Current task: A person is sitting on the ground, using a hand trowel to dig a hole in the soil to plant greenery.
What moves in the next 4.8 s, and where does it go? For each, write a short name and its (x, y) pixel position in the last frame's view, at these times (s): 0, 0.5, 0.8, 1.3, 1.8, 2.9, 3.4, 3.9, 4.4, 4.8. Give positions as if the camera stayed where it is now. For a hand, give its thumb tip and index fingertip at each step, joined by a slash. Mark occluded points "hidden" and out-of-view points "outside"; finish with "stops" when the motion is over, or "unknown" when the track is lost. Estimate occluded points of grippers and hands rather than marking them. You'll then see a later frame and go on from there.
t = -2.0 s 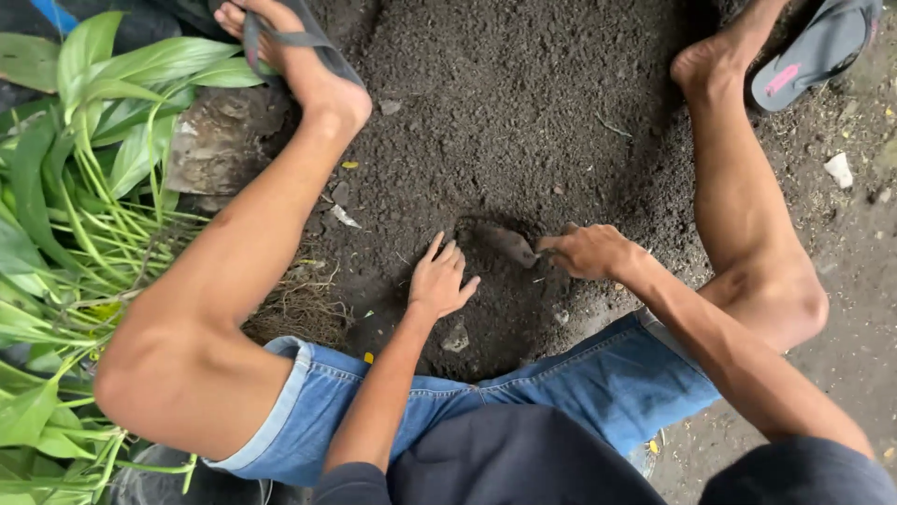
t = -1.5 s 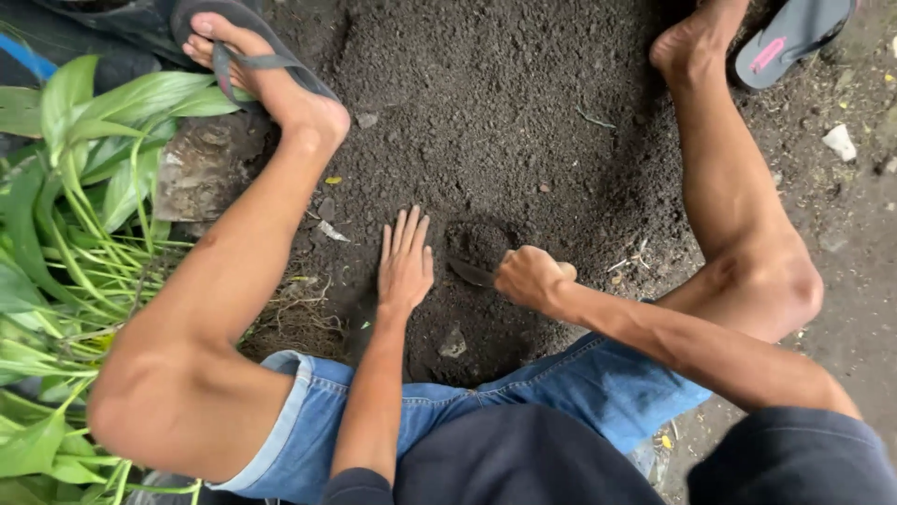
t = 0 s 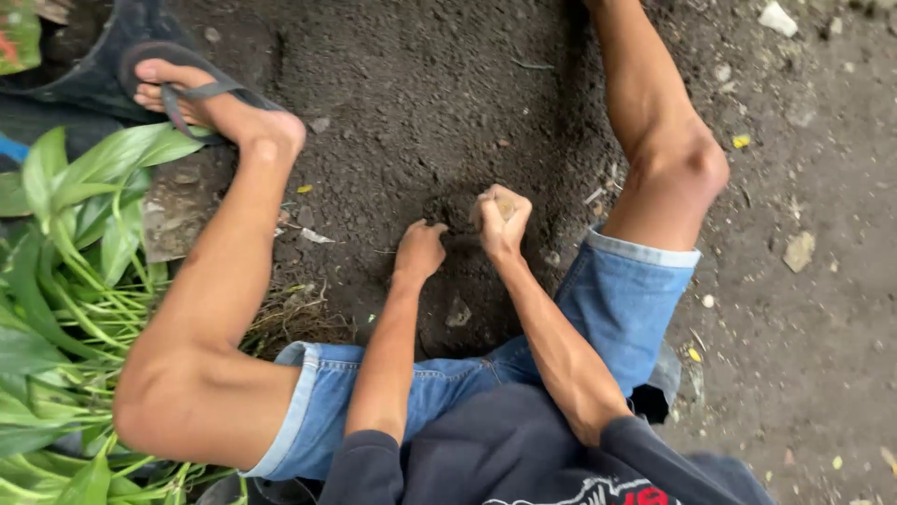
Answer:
metal hand trowel with wooden handle: (491, 210) (487, 231) (479, 224) (495, 194) (464, 236) (475, 252) (477, 254) (476, 246) (519, 208) (524, 217)
left hand: (434, 241)/(443, 227) (435, 239)/(440, 234) (435, 244)/(453, 239) (429, 243)/(435, 237) (448, 194)/(437, 172) (427, 234)/(440, 219) (433, 236)/(444, 219) (452, 215)/(459, 198) (448, 204)/(448, 194) (443, 205)/(442, 195)
right hand: (478, 198)/(481, 223) (482, 217)/(485, 238) (463, 221)/(470, 239) (500, 168)/(498, 190) (472, 286)/(497, 260) (493, 283)/(500, 276) (484, 282)/(494, 281) (484, 271)/(497, 269) (557, 211)/(558, 205) (558, 218)/(551, 200)

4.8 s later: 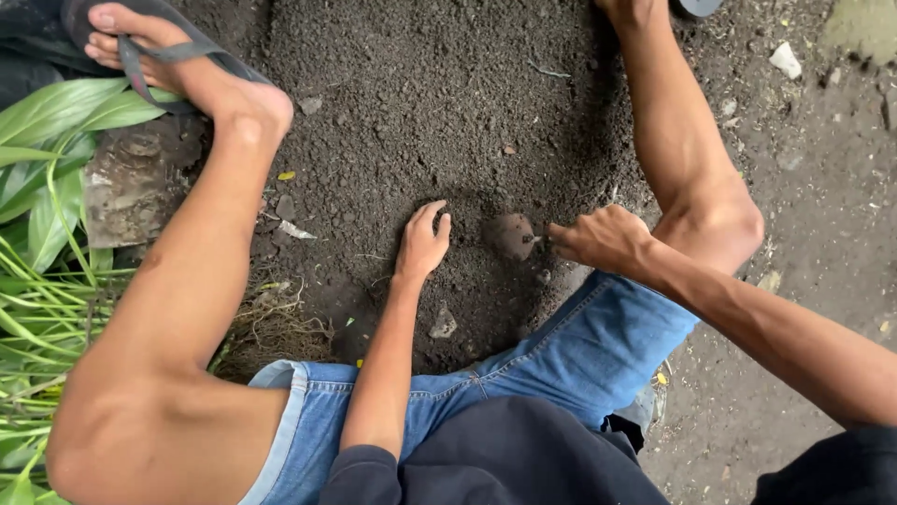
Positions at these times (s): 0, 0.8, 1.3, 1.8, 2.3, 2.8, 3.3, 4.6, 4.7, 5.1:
metal hand trowel with wooden handle: (527, 238) (495, 224) (493, 230) (509, 140) (515, 216) (490, 219) (476, 227) (474, 244) (473, 250) (467, 250)
left hand: (446, 217)/(444, 203) (472, 214)/(449, 194) (456, 198)/(450, 203) (410, 47)/(344, 7) (458, 234)/(446, 222) (414, 198)/(412, 190) (406, 227)/(406, 197) (438, 221)/(433, 223) (446, 208)/(452, 195) (446, 209)/(446, 208)
right hand: (563, 246)/(557, 224) (521, 235)/(529, 225) (516, 247)/(519, 236) (544, 164)/(552, 149) (544, 243)/(543, 237) (499, 244)/(507, 246) (472, 259)/(487, 259) (477, 275)/(488, 279) (473, 275)/(485, 278) (459, 276)/(473, 279)

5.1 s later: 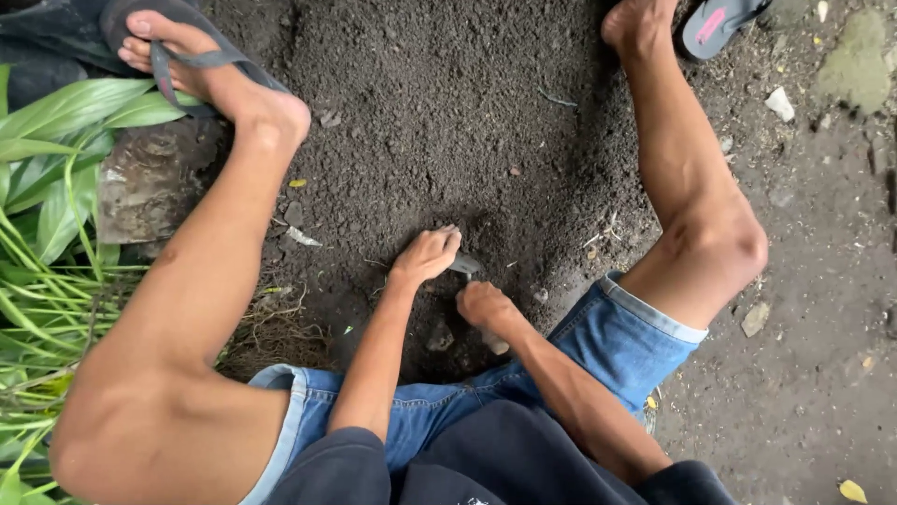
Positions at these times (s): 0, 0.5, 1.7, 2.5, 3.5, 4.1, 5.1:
metal hand trowel with wooden handle: (469, 274) (466, 277) (471, 266) (514, 253) (514, 259) (519, 223) (479, 244)
left hand: (454, 234)/(454, 232) (446, 205)/(453, 218) (432, 206)/(441, 219) (454, 251)/(453, 229) (432, 234)/(442, 213) (444, 251)/(444, 227) (410, 251)/(402, 225)
right hand: (460, 299)/(475, 302) (459, 310)/(472, 305) (490, 308)/(496, 280) (548, 262)/(557, 262) (543, 261)/(554, 257) (552, 259)/(548, 232) (500, 273)/(496, 258)

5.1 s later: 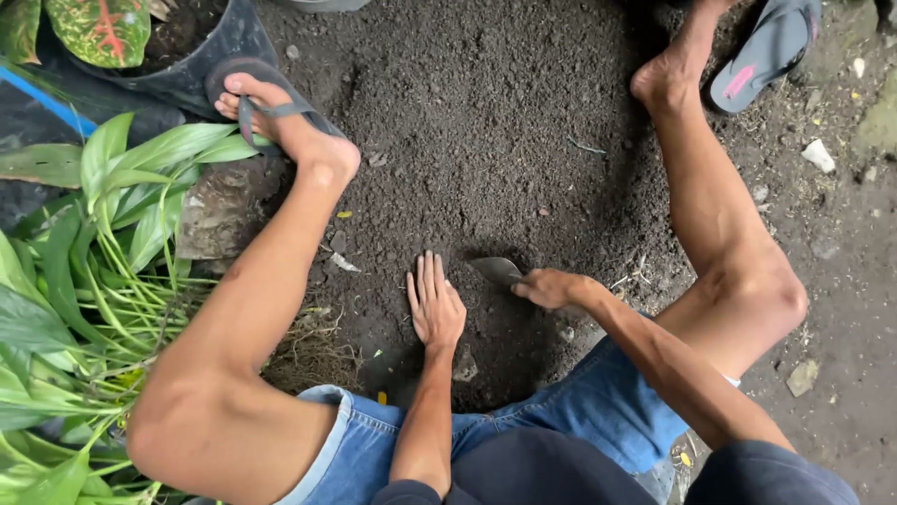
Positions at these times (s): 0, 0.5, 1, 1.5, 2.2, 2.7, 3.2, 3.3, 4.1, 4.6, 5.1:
metal hand trowel with wooden handle: (509, 276) (510, 272) (517, 244) (503, 183) (482, 281) (438, 304) (399, 264) (402, 268) (404, 258) (412, 280) (416, 301)
left hand: (444, 280)/(437, 256) (447, 281)/(445, 255) (451, 231)/(462, 222) (440, 235)/(434, 206) (429, 255)/(423, 228) (414, 246)/(419, 235) (201, 71)/(191, 85) (206, 61)/(196, 77) (233, 66)/(206, 76) (229, 60)/(208, 69) (226, 59)/(211, 72)
right hand: (529, 305)/(526, 290) (519, 283)/(547, 296) (534, 253)/(558, 265) (507, 221)/(518, 213) (500, 310)/(494, 293) (419, 306)/(418, 312) (385, 249)/(378, 254) (390, 250)/(384, 254) (381, 222)/(371, 229) (394, 218)/(381, 231) (404, 292)/(395, 304)

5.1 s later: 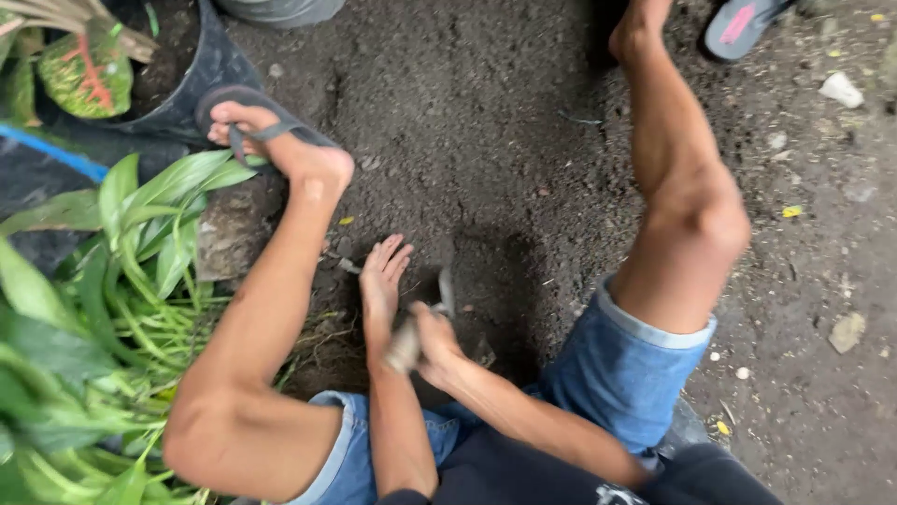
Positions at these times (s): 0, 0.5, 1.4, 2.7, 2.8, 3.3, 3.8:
metal hand trowel with wooden handle: (429, 316) (481, 319) (496, 300) (513, 249) (516, 251) (512, 261) (518, 249)
left hand: (232, 116)/(222, 127) (217, 122)/(213, 128) (439, 269)/(440, 243) (438, 273)/(441, 243) (437, 273)/(441, 242) (439, 277)/(441, 248) (469, 259)/(464, 232)
right hand: (416, 308)/(409, 320) (475, 335)/(481, 336) (492, 322)/(504, 325) (527, 272)/(541, 265) (532, 270)/(544, 262) (532, 263)/(547, 278) (540, 253)/(563, 265)

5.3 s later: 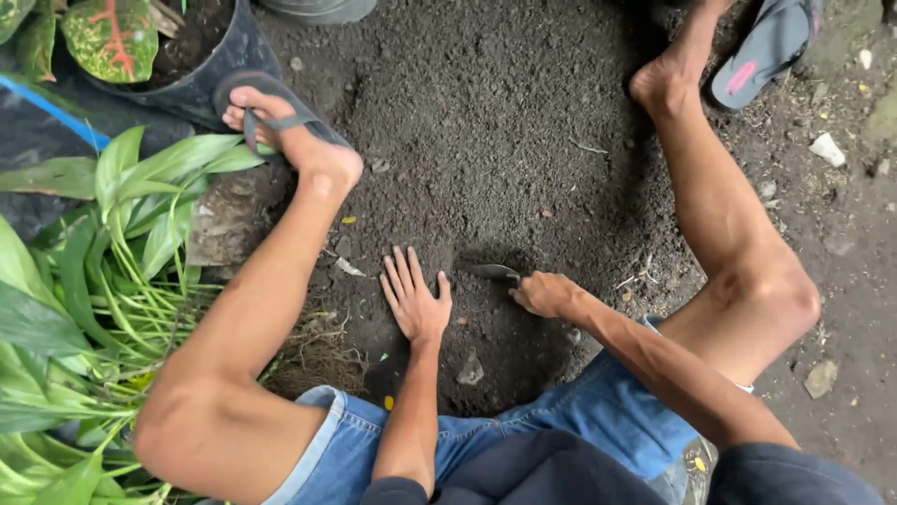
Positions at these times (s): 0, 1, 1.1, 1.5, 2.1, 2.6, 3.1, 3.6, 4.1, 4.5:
metal hand trowel with wooden handle: (507, 275) (547, 133) (524, 189) (531, 259) (503, 227) (487, 232) (477, 217) (490, 207) (513, 212) (536, 213)
left hand: (441, 273)/(411, 248) (441, 275)/(422, 251) (439, 277)/(436, 252) (434, 278)/(409, 254) stops
right hand: (516, 295)/(533, 294) (550, 203)/(560, 175) (528, 245)/(536, 213) (548, 260)/(541, 240) (514, 222)/(523, 208) (501, 223)/(510, 196) (469, 177)/(469, 188) (482, 185)/(479, 199) (498, 198)/(495, 211) (513, 191)/(510, 206)

